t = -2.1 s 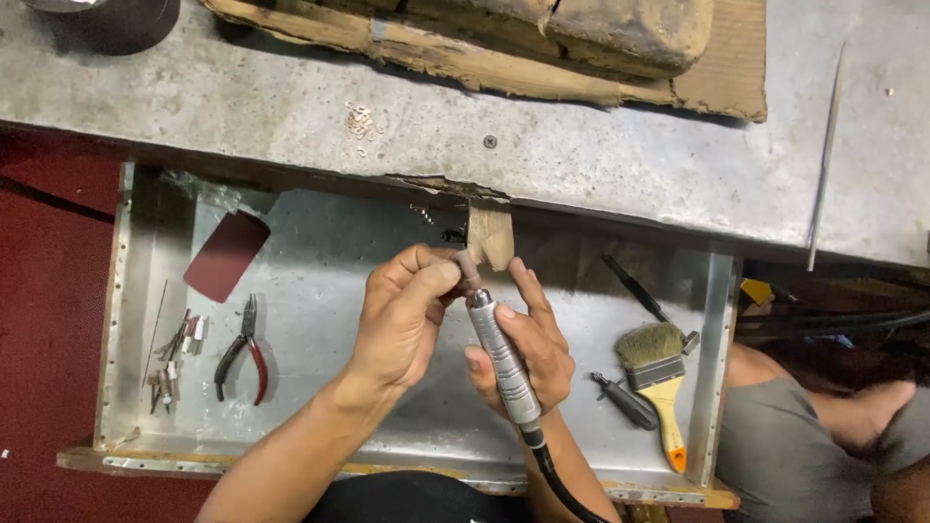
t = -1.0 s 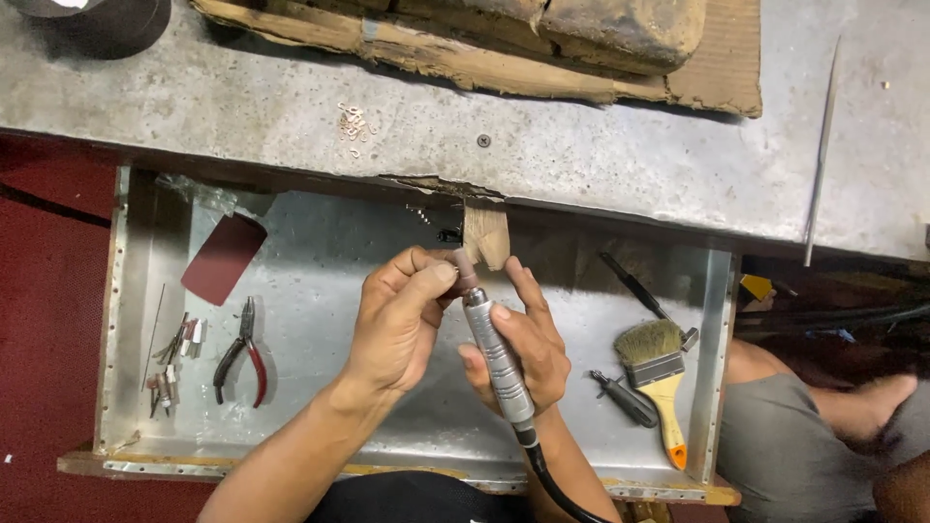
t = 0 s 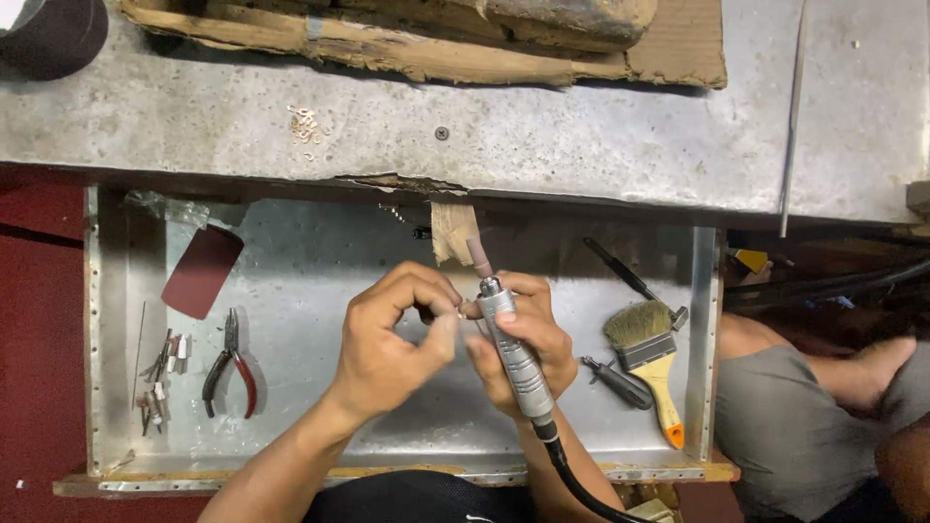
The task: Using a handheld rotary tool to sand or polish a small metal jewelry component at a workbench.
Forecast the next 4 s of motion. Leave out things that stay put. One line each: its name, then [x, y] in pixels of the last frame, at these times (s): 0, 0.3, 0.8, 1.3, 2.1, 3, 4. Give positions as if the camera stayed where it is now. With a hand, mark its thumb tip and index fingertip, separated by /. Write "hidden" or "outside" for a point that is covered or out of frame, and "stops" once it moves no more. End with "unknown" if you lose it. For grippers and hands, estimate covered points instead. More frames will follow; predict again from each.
silver rotary tool handpiece with sanding tip: [517, 354] [489, 359] [476, 356] [488, 351] [483, 355] stops
small metal jewelry component: [461, 314] [427, 281] [429, 274] [430, 267] [426, 267] [424, 264] hidden
left hand: [456, 310]/[454, 320] [420, 270]/[418, 288] [422, 269]/[421, 279] [422, 268]/[422, 273] stops
right hand: [470, 336]/[496, 321] [454, 360]/[481, 313] [437, 351]/[466, 310] [451, 342]/[481, 304] [447, 350]/[477, 309] [441, 348]/[471, 310] [441, 350]/[469, 312]

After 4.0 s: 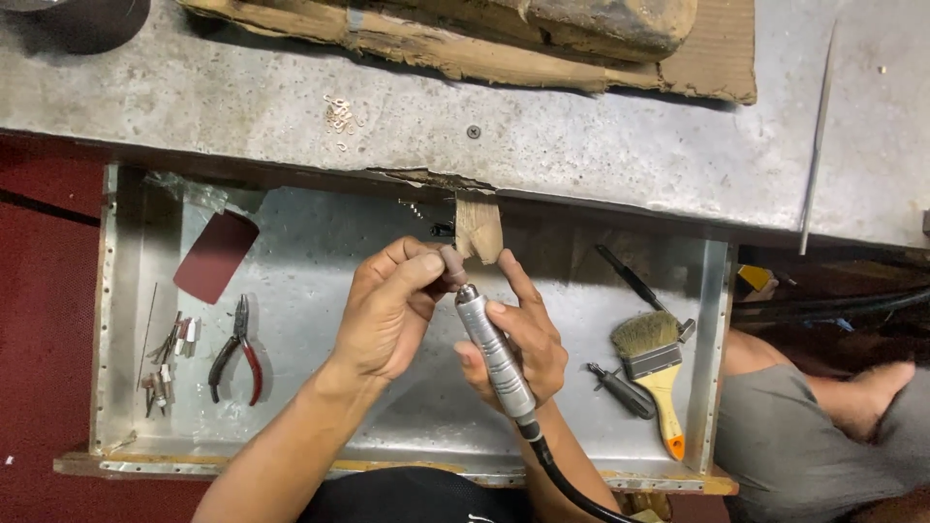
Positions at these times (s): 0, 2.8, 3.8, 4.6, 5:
silver rotary tool handpiece with sanding tip: [496, 354] [519, 389] [506, 354] [527, 401] [517, 419]
left hand: [441, 259]/[440, 267] [331, 501]/[326, 503] [500, 327]/[529, 355] [529, 396]/[543, 415] [516, 409]/[530, 427]
right hand: [461, 347]/[490, 311] [476, 385]/[517, 339] [449, 405]/[468, 396] [569, 432]/[580, 420] [549, 444]/[563, 413]

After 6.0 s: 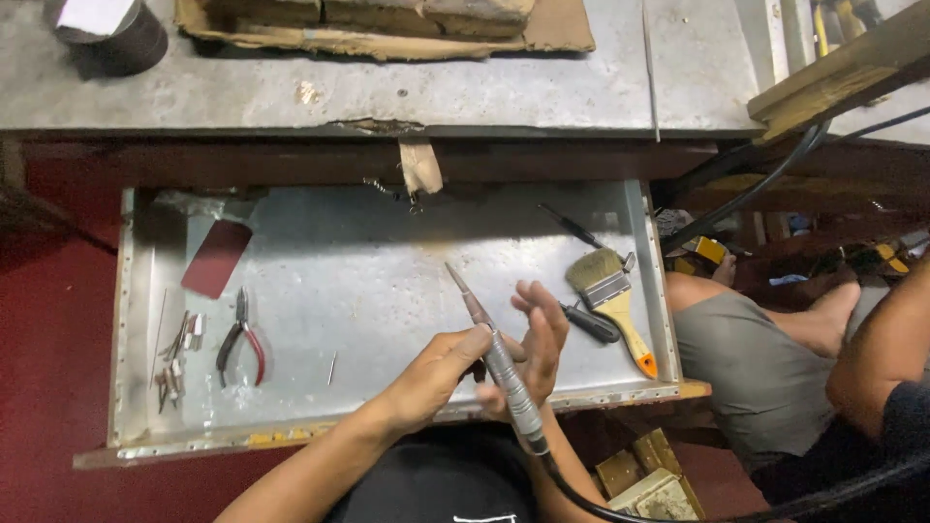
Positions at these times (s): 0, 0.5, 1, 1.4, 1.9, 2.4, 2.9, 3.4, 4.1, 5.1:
silver rotary tool handpiece with sanding tip: [507, 378] [551, 335] [546, 338] [533, 332] [521, 278] [448, 273] [470, 269] [472, 269] [484, 270] [483, 227]
left hand: [483, 326]/[519, 355] [308, 352]/[305, 349] [355, 310]/[353, 295] [359, 309]/[355, 304] [373, 279]/[375, 276] [352, 296]/[354, 264] [366, 285]/[368, 270] [384, 274]/[384, 272] [417, 265]/[419, 266] [405, 199]/[405, 200]
right hand: [485, 392]/[533, 315] [531, 320]/[534, 286] [515, 311]/[528, 303] [501, 316]/[508, 306] [476, 271]/[490, 242] [436, 254]/[419, 243] [457, 249]/[441, 237] [460, 251]/[444, 236] [449, 260]/[457, 240] [450, 230]/[452, 194]

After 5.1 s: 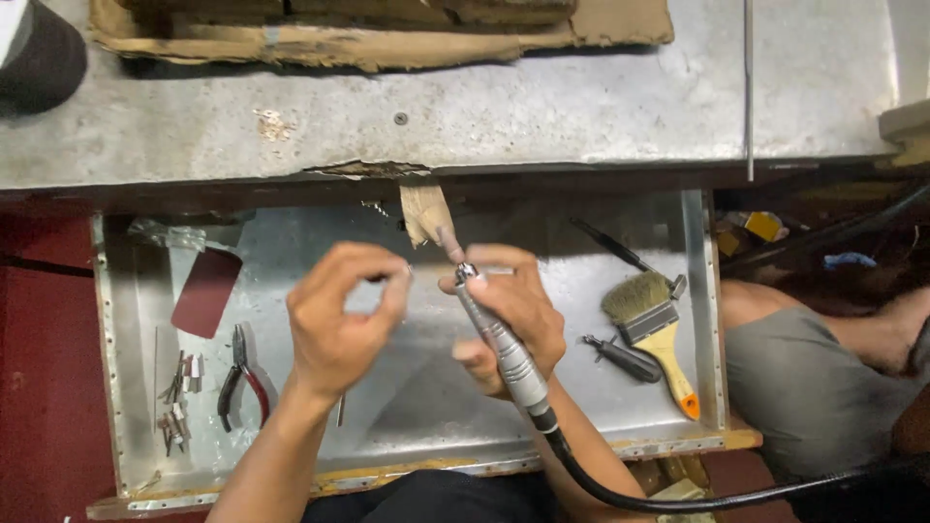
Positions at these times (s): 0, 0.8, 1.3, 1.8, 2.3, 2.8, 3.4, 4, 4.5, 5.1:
silver rotary tool handpiece with sanding tip: [503, 344] [468, 326] [464, 325] stops
small metal jewelry component: [410, 269] [405, 229] stops
left hand: [403, 270]/[403, 272] [399, 225]/[398, 230] [395, 226]/[395, 231] stops
right hand: [458, 350]/[462, 290] [430, 306]/[454, 274] [431, 307]/[460, 272] [427, 310]/[453, 278] stops

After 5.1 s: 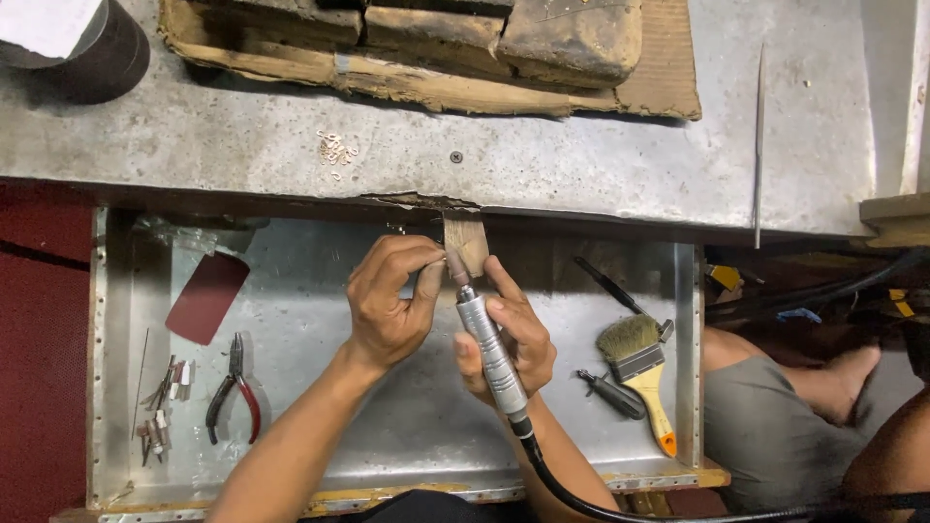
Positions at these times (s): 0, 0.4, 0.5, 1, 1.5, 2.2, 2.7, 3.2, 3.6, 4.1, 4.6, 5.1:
silver rotary tool handpiece with sanding tip: [493, 354] [491, 355] [489, 354] [482, 347] [485, 354] [499, 350] [537, 350] [539, 350] [541, 343] [542, 345] [511, 356] [510, 363]
small metal jewelry component: [445, 259] [444, 259] [443, 260] [443, 264] [448, 265] [454, 265] [484, 304] [488, 305] [488, 313] [481, 314] [450, 266] [446, 264]
left hand: [437, 254]/[441, 256] [438, 255]/[442, 257] [437, 256]/[442, 258] [437, 262]/[442, 262] [442, 261]/[444, 267] [447, 263]/[445, 270] [472, 294]/[481, 302] [482, 302]/[485, 309] [477, 304]/[483, 309] [480, 308]/[485, 309] [441, 262]/[443, 269] [438, 258]/[441, 266]
right hand: [460, 335]/[488, 309] [459, 335]/[487, 308] [457, 335]/[486, 308] [444, 327]/[478, 304] [446, 334]/[478, 309] [463, 326]/[493, 304] [489, 309]/[522, 305] [493, 310]/[522, 306] [490, 316]/[518, 304] [492, 312]/[524, 301] [480, 334]/[498, 301] [479, 343]/[499, 312]

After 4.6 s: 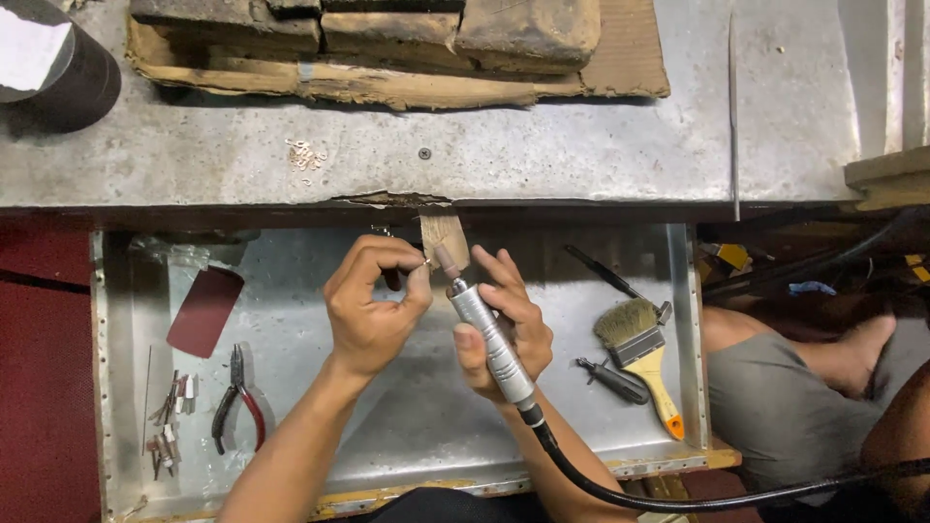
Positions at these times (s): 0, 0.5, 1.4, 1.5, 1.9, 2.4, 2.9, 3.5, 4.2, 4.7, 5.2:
silver rotary tool handpiece with sanding tip: [491, 346] [491, 353] [486, 348] [488, 348] [480, 353] [471, 354] [471, 352] [473, 346] stops
right hand: [459, 326]/[476, 292] [459, 334]/[478, 303] [451, 331]/[473, 302] [451, 332]/[474, 301] [448, 335]/[470, 306] [437, 339]/[462, 310] [438, 335]/[464, 308] stops

